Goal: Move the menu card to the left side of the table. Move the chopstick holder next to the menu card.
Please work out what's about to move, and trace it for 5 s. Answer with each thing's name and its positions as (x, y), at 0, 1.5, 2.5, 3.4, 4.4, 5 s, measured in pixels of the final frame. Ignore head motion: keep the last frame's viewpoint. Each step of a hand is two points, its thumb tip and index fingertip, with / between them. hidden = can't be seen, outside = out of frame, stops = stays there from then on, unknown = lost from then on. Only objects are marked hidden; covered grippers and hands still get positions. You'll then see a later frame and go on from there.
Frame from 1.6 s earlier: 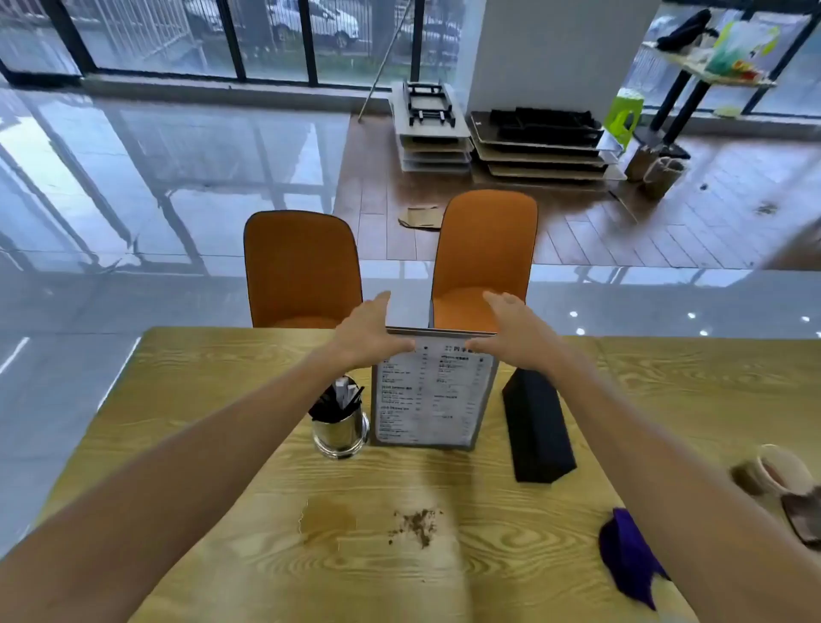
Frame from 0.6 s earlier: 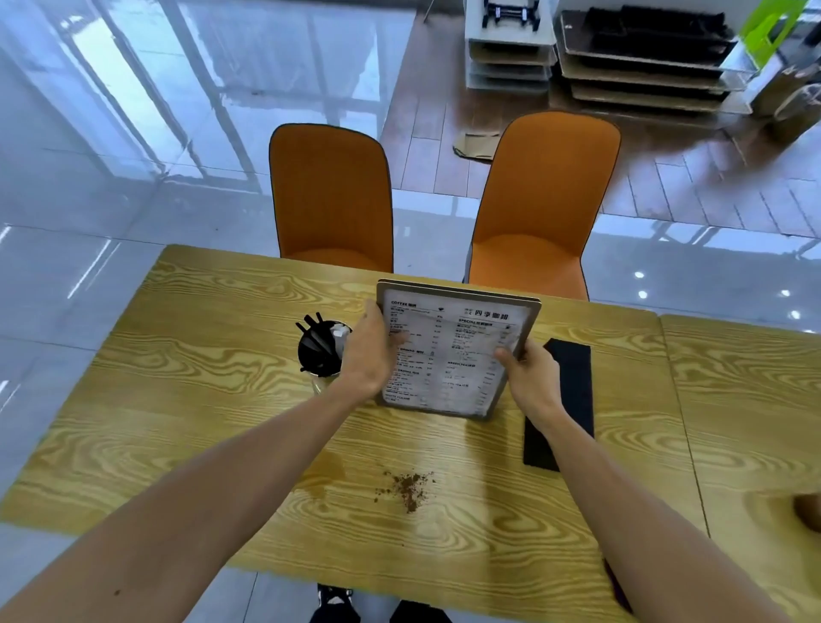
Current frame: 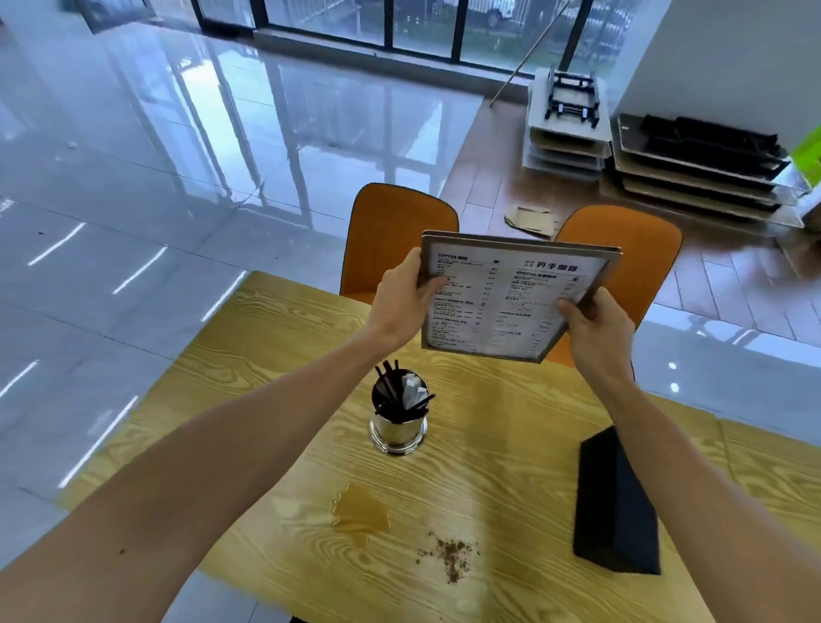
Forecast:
gray-framed menu card: (505, 298) (231, 277) stops
metal chopstick holder with black sticks: (399, 414) (399, 414) (399, 414) (292, 377) (175, 369) (175, 372)
left hand: (440, 277)/(439, 263) (161, 267)/(155, 269) (364, 401)/(354, 352) (278, 392)/(261, 357) (129, 371)/(116, 360) (282, 379)/(272, 369)
right hand: (563, 302)/(566, 301) (250, 241)/(255, 238) (430, 343)/(436, 309) (257, 393)/(281, 345) (144, 382)/(158, 340) (311, 372)/(326, 349)

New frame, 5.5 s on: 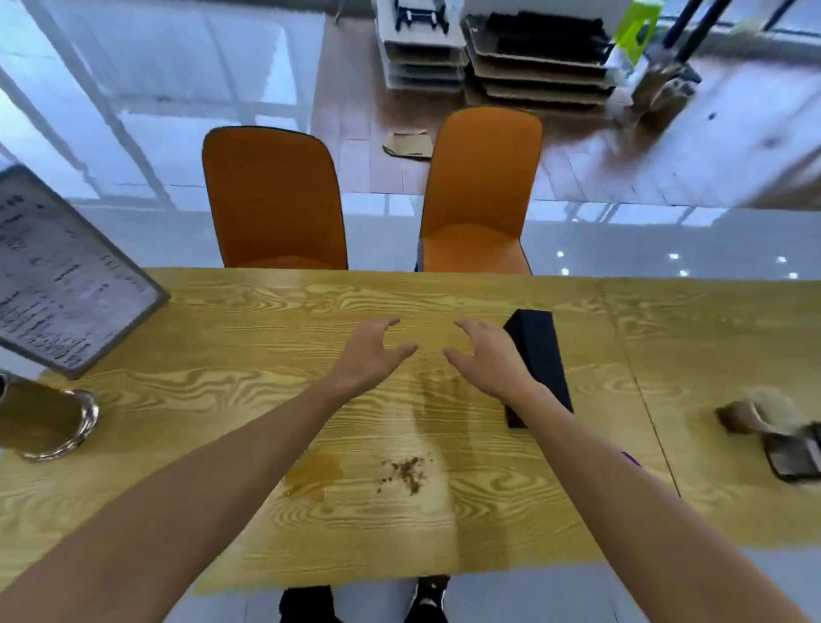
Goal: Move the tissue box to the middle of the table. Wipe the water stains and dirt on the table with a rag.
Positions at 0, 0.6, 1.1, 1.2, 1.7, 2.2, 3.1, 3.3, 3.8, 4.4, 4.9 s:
purple rag: (631, 459) (631, 459) (642, 494) (638, 493) (637, 519) (614, 536) (161, 590) (100, 600) (146, 585) (213, 573) (279, 527)
left hand: (418, 342)/(397, 315) (545, 387)/(524, 364) (611, 486)/(590, 474) (625, 507)/(603, 483) (603, 528)/(585, 478) (555, 526)/(550, 502) (203, 419)/(206, 427) (174, 459)/(174, 432) (154, 480)/(155, 448) (210, 532)/(191, 540) (275, 520)/(276, 498)
right hand: (446, 346)/(456, 316) (566, 394)/(587, 366) (629, 473)/(633, 441) (632, 497)/(635, 456) (620, 509)/(633, 507) (619, 493)/(628, 499) (357, 412)/(336, 421) (286, 402)/(275, 418) (227, 472)/(274, 437) (312, 511)/(336, 519) (330, 537)/(333, 519)

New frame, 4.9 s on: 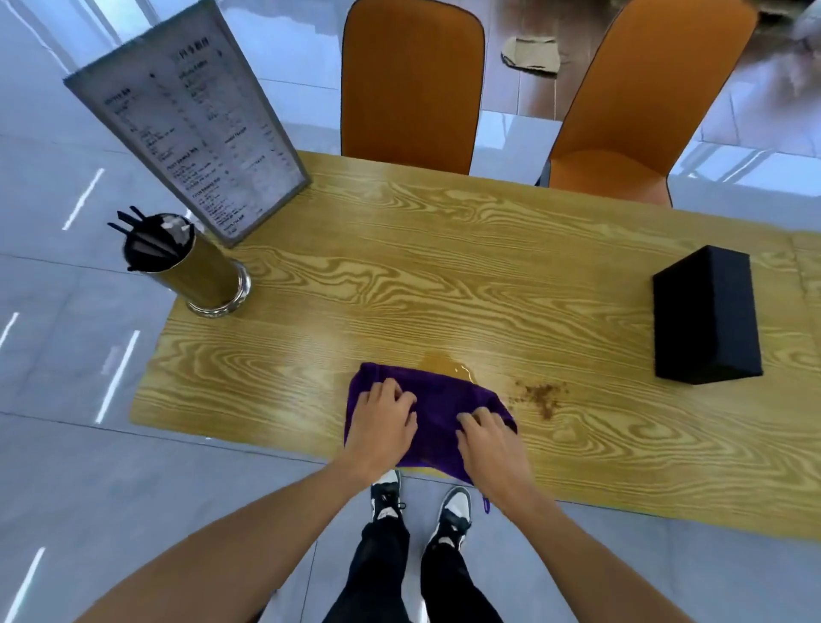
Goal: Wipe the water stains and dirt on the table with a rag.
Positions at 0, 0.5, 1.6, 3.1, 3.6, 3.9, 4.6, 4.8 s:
purple rag: (432, 416) (426, 384) (423, 345) (422, 315) (414, 413) (412, 316) (417, 289) (417, 269)
left hand: (414, 410)/(411, 392) (411, 408)/(394, 371) (412, 365)/(419, 335) (413, 323)/(419, 306) (408, 410)/(406, 417) (399, 309)/(389, 319) (383, 307)/(398, 278) (393, 284)/(401, 255)
right hand: (462, 438)/(464, 423) (447, 415)/(455, 382) (440, 384)/(438, 360) (440, 327)/(431, 306) (437, 412)/(415, 404) (432, 305)/(428, 301) (442, 297)/(439, 274) (438, 278)/(438, 252)

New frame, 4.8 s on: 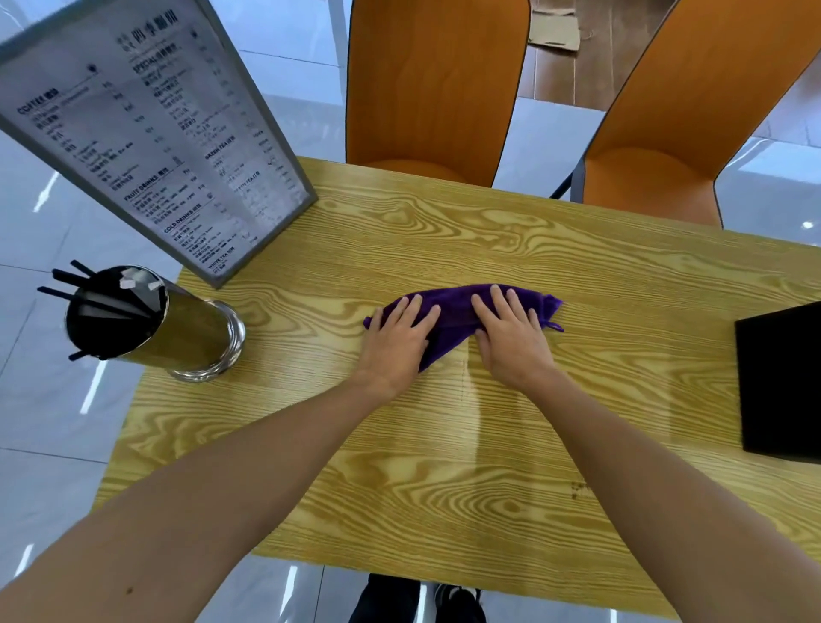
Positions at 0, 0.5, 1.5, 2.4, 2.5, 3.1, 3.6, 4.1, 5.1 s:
purple rag: (454, 316) (460, 362) (486, 332) (639, 406) (633, 418) (605, 492) (603, 558) (629, 471) (607, 522)
left hand: (424, 335)/(434, 299) (423, 402)/(437, 359) (462, 372)/(460, 327) (589, 403)/(619, 389) (580, 415)/(608, 403) (573, 520)/(583, 485) (586, 579)/(585, 533) (590, 476)/(599, 448) (569, 528)/(597, 507)
right hand: (481, 328)/(479, 293) (496, 382)/(475, 338) (527, 349)/(499, 308) (700, 437)/(669, 390) (689, 448)/(658, 403) (646, 510)/(621, 473) (626, 570)/(608, 555) (672, 459)/(648, 451) (643, 509)/(601, 487)

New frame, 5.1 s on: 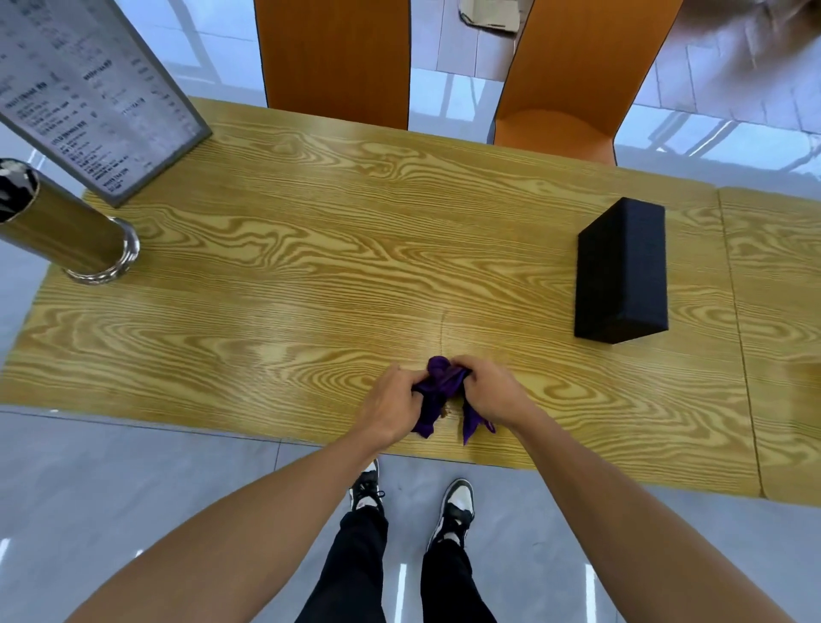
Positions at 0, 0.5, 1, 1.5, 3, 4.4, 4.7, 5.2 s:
purple rag: (445, 388) (461, 424) (438, 341) (439, 344) (562, 469) (440, 335) (451, 337) (496, 422)
left hand: (411, 392)/(439, 377) (424, 434)/(449, 417) (394, 351)/(393, 327) (416, 367)/(419, 334) (551, 470)/(552, 439) (433, 331)/(413, 308) (437, 343)/(441, 319) (499, 437)/(481, 429)
right hand: (473, 374)/(446, 364) (492, 398)/(463, 405) (477, 321)/(477, 317) (483, 361)/(469, 335) (594, 469)/(584, 466) (451, 355)/(451, 311) (475, 348)/(463, 320) (522, 428)/(501, 405)

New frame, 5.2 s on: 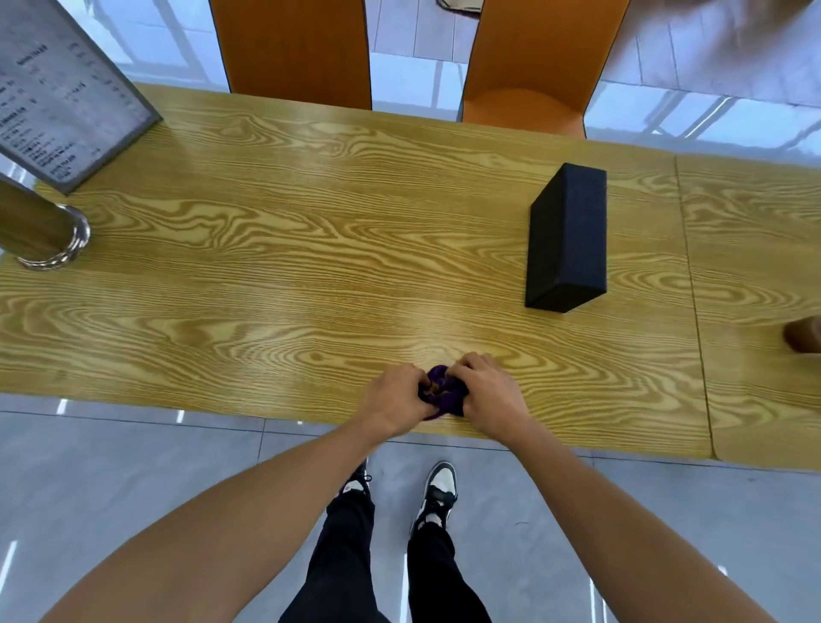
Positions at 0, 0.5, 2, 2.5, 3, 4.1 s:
purple rag: (443, 392) (483, 437) (442, 353) (553, 425) (621, 434) (560, 364)
left hand: (443, 406)/(428, 400) (477, 456)/(466, 442) (436, 367)/(443, 347) (546, 434)/(557, 418) (612, 440)/(619, 415) (556, 375)/(551, 352)
right hand: (467, 397)/(449, 376) (511, 432)/(490, 419) (458, 362)/(443, 339) (566, 438)/(552, 412) (641, 447)/(622, 414) (582, 375)/(563, 352)

